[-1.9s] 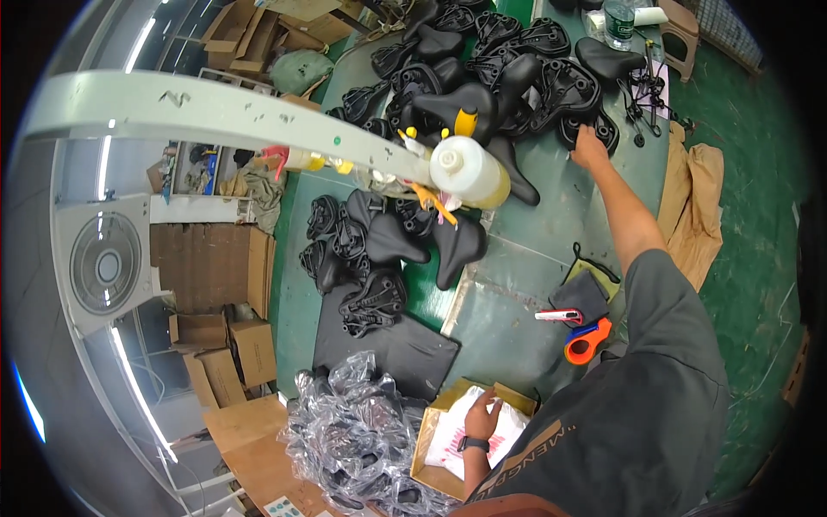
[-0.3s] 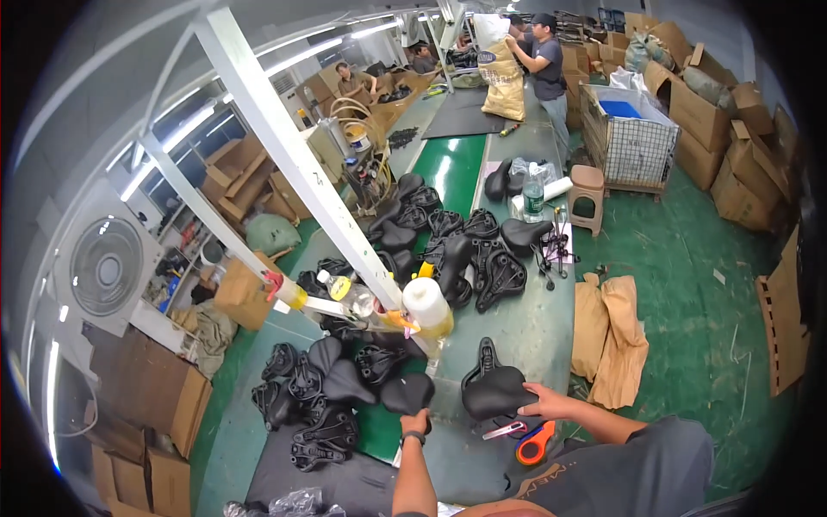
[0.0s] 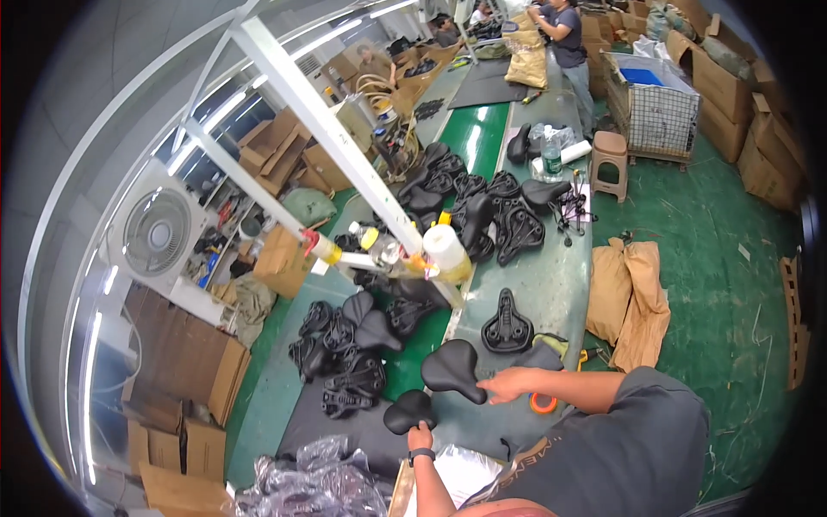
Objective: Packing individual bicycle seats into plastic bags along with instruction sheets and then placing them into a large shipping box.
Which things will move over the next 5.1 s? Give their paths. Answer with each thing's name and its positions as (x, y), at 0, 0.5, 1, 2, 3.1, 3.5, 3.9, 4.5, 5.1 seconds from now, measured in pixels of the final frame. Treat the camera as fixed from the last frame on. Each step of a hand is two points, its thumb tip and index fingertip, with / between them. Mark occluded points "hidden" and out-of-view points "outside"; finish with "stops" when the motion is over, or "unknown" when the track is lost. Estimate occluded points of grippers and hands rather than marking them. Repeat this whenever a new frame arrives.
black bicycle saddle: (507, 326) (507, 326) (507, 326) (507, 326) (507, 326) (507, 326) (507, 326) (502, 313) (475, 346)
black bicycle saddle: (408, 412) (421, 433) stops
black bicycle saddle: (452, 368) (469, 401) stops
black bicycle saddle: (518, 233) (518, 233) (518, 233) (518, 233) (518, 233) (518, 233) (518, 233) (517, 245) (499, 295)
left hand: (424, 419)/(421, 427) (506, 465)/(493, 452) (545, 419)/(534, 411) (551, 403)/(545, 397) (564, 421)/(559, 415) (563, 406)/(556, 401) (556, 373)/(547, 369) (519, 325)/(501, 316) (479, 353)/(469, 346)
right hand: (492, 404)/(478, 382) (539, 427)/(526, 408) (579, 321)/(576, 306) (622, 360)/(629, 362) (645, 382)/(647, 382) (635, 357)/(636, 359) (574, 268)/(574, 263) (526, 249)/(533, 241) (515, 289)/(522, 285)

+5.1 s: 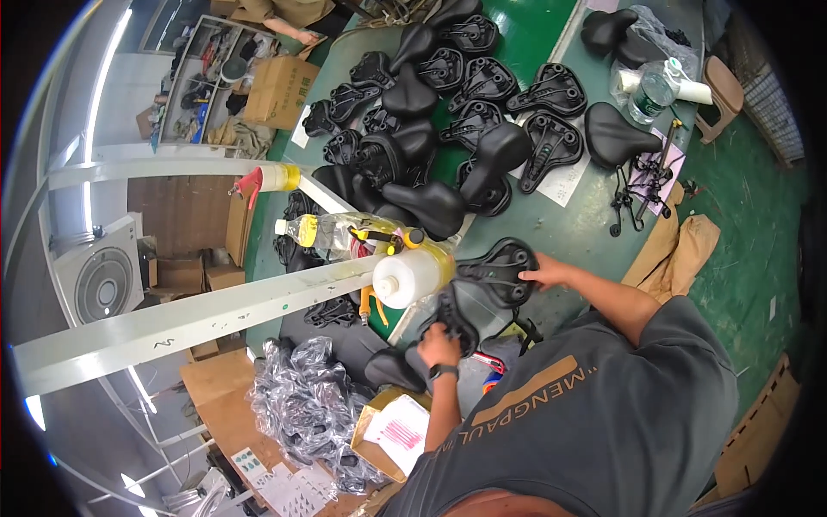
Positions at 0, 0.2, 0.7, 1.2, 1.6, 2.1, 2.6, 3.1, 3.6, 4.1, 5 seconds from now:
black bicycle saddle: (452, 323) (392, 355) hidden hidden hidden hidden hidden hidden hidden hidden hidden
black bicycle saddle: (501, 271) (460, 284) stops
black bicycle saddle: (550, 145) (550, 145) (549, 155) (506, 290) (406, 330) (423, 335) stops
black bicycle saddle: (498, 155) (498, 155) (498, 155) (498, 155) (495, 155) (546, 259) (549, 276) (428, 354) (383, 351) stops
black bicycle saddle: (485, 191) (485, 191) (485, 191) (485, 191) (485, 191) (485, 191) (472, 192) (512, 240) (424, 343) (436, 325) (429, 345)
black bicycle saddle: (616, 136) (616, 136) (616, 136) (616, 136) (616, 136) (616, 136) (616, 136) (616, 136) (616, 136) (620, 134) (537, 153)
black bicycle saddle: (429, 207) (429, 207) (429, 207) (429, 207) (429, 207) (429, 207) (429, 207) (468, 202) (479, 207) stops
left hand: (452, 337)/(443, 327) (405, 364)/(391, 361) (508, 296)/(496, 284) (516, 309)/(519, 307) (406, 361)/(418, 345) (529, 291)/(520, 257) (542, 314)/(519, 284) (454, 370)/(448, 371) (451, 344)/(418, 365) (471, 328)/(428, 341) (460, 345)/(417, 352)
right hand: (524, 269)/(540, 248) (525, 191)/(545, 179) (535, 181)/(534, 182) (546, 257)/(547, 246) (508, 152)/(529, 136) (560, 263)/(560, 260) (490, 213)/(478, 185) (528, 250)/(530, 237) (484, 300)/(469, 283) (643, 143)/(641, 110) (629, 46)/(653, 66)

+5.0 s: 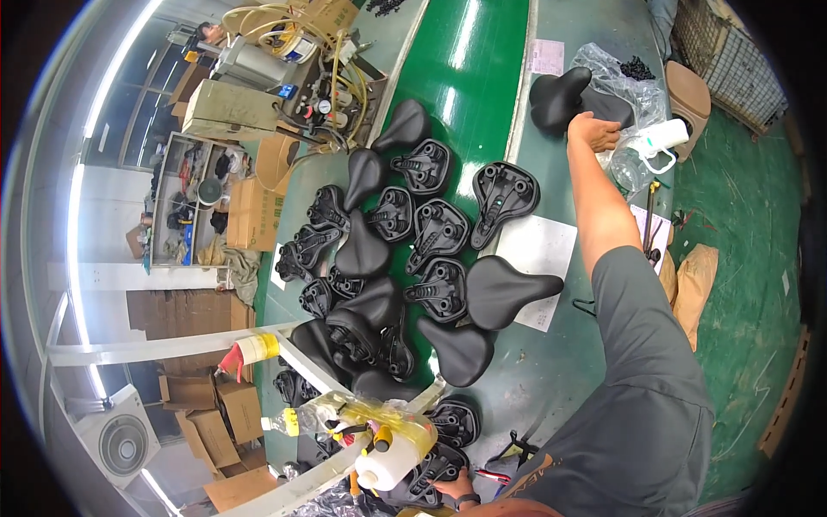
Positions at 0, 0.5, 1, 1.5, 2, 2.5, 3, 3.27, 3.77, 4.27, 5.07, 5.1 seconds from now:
black bicycle saddle: (437, 469) (439, 473) (446, 452) (434, 459) (471, 476) (490, 468) (421, 311) (395, 287) stops
black bicycle saddle: (507, 292) (507, 292) (507, 292) (507, 292) (502, 312) (357, 296) hidden hidden hidden (377, 220) stops
black bicycle saddle: (501, 199) (501, 199) (525, 183) (483, 221) (398, 257) hidden hidden hidden hidden hidden hidden hidden
black bicycle saddle: (557, 98) (531, 94) (452, 136) stops
black bicycle saddle: (605, 110) (574, 107) (506, 96) (523, 142) (523, 142) (523, 142) (523, 142) (523, 142) (523, 142) (523, 142) (508, 128) (487, 126)
black bicycle saddle: (459, 350) (459, 350) (459, 350) (459, 350) (459, 350) (459, 350) (459, 350) (459, 350) (448, 375) (384, 426) hidden hidden
left hand: (466, 467)/(426, 478) (466, 468)/(424, 482) (475, 451)/(432, 466) (464, 460)/(427, 472) (499, 486)/(467, 480) (517, 481)/(471, 465) (511, 463)/(484, 452) (519, 473)/(499, 466) (521, 483)/(503, 478) (546, 490)/(527, 484) (548, 475)/(532, 469) (548, 475)/(531, 469)
right hand: (590, 111)/(621, 126) (568, 109)/(599, 134) (531, 147)/(559, 130) (499, 215)/(508, 200) (532, 328)/(522, 263) (452, 350)/(452, 311) (460, 288)/(435, 294) (441, 324)/(464, 301) (453, 341)/(460, 336) (484, 359)/(483, 358) (546, 103)/(515, 105) (545, 88)/(503, 88)

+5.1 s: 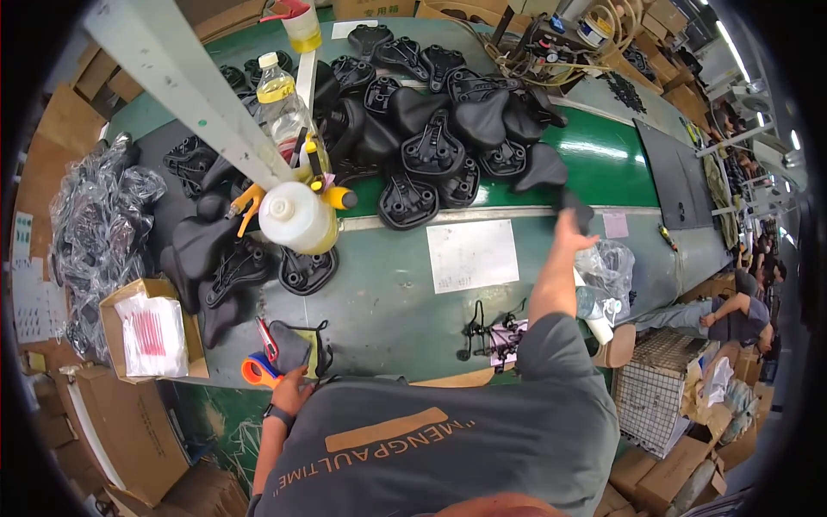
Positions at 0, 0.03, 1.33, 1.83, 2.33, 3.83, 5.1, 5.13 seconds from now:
black bicycle saddle: (217, 310) (217, 310) (217, 310) (218, 303) (184, 363) (216, 389) (129, 338) (127, 341)
clear plastic bag with red print: hidden hidden (149, 328) (149, 328) (149, 328) (151, 329) (105, 348) (104, 348)
left hand: (312, 387)/(305, 367) (312, 386)/(305, 367) (236, 412)/(232, 394) (184, 341)/(182, 339) (149, 357)/(149, 351) (181, 333)/(181, 329) (93, 339)/(96, 339) (91, 339)/(93, 339)
right hand: (600, 235)/(590, 213) (611, 234)/(603, 203) (254, 356)/(259, 347) (212, 308)/(224, 307) (203, 375)/(205, 373) (215, 403)/(225, 400) (144, 370)/(152, 346) (140, 371)/(149, 349)

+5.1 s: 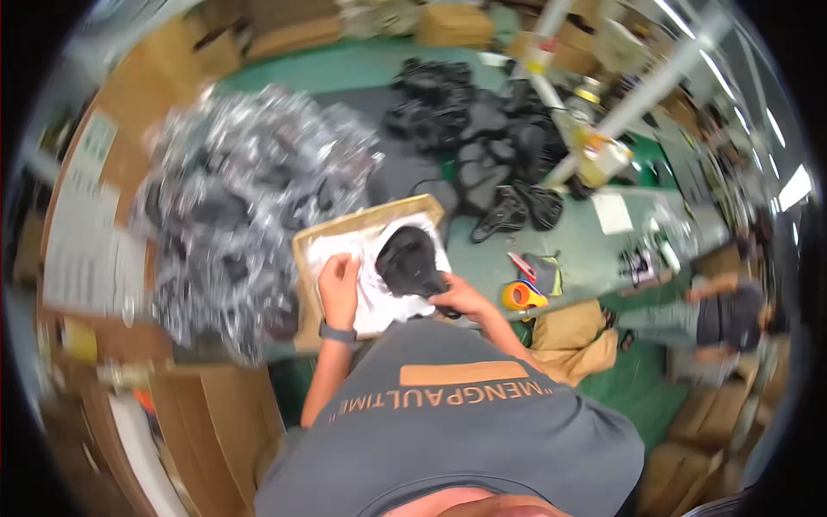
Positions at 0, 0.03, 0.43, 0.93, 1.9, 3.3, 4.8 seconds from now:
black bicycle saddle: (411, 262) (418, 262) (383, 244) (432, 219) (182, 171) hidden hidden
black bicycle saddle: (501, 215) (501, 215) (501, 215) (502, 214) (504, 214) (504, 292) (460, 238)
clear plastic bag with red print: (368, 278) (368, 276) (349, 289) (369, 276) (171, 183) hidden hidden
left hand: (357, 260)/(358, 261) (350, 260)/(352, 261) (403, 292)/(405, 292) (293, 267)/(301, 266) (195, 196)/(191, 193) (410, 263)/(406, 265) (350, 272)/(357, 264)
right hand: (433, 302)/(431, 276) (439, 299)/(438, 276) (422, 284)/(410, 276) (452, 273)/(435, 260) (471, 236)/(494, 235) (485, 322)/(495, 310) (450, 283)/(447, 269)

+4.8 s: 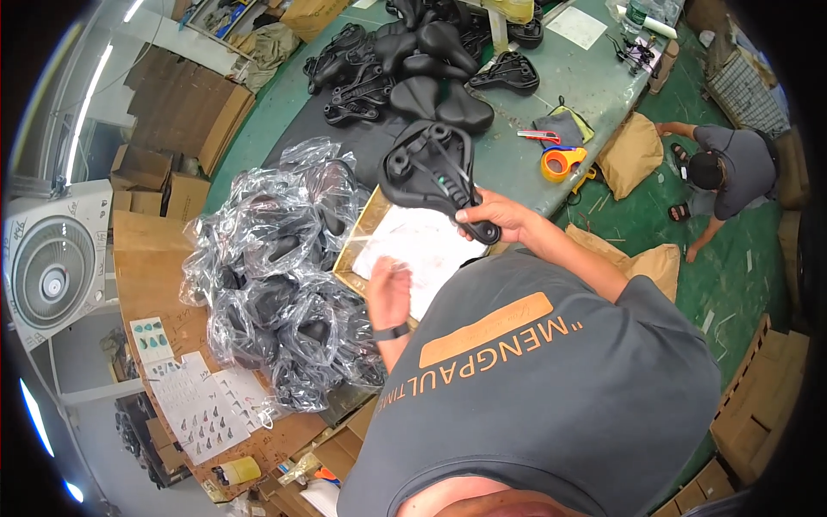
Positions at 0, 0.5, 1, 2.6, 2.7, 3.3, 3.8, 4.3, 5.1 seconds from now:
black bicycle saddle: (421, 145) (421, 145) (421, 145) (537, 177) (523, 176) (498, 160) (409, 216) (440, 175) (298, 273)
black bicycle saddle: (433, 172) (408, 221) (344, 189) hidden hidden hidden hidden hidden hidden
clear plastic bag with red print: (411, 248) (382, 206) (328, 208) hidden hidden hidden hidden hidden hidden
clear plastic bag with red print: hidden hidden (441, 188) (435, 229) (428, 237) (416, 243) (399, 273) (410, 277) (324, 267)
left hand: (383, 268)/(384, 257) (356, 223)/(362, 225) (378, 237)/(379, 221) (440, 225)/(435, 220) (396, 228)/(418, 232) (351, 270)/(353, 276) (446, 237)/(440, 228) (361, 296)/(364, 286) (335, 282)/(331, 267)
right hand: (460, 214)/(453, 202) (464, 242)/(436, 189) (436, 237)/(405, 203) (535, 186)/(532, 197) (513, 188)/(513, 197) (508, 197)/(509, 176) (461, 246)/(437, 227) (484, 214)/(467, 208) (437, 263)/(414, 248)

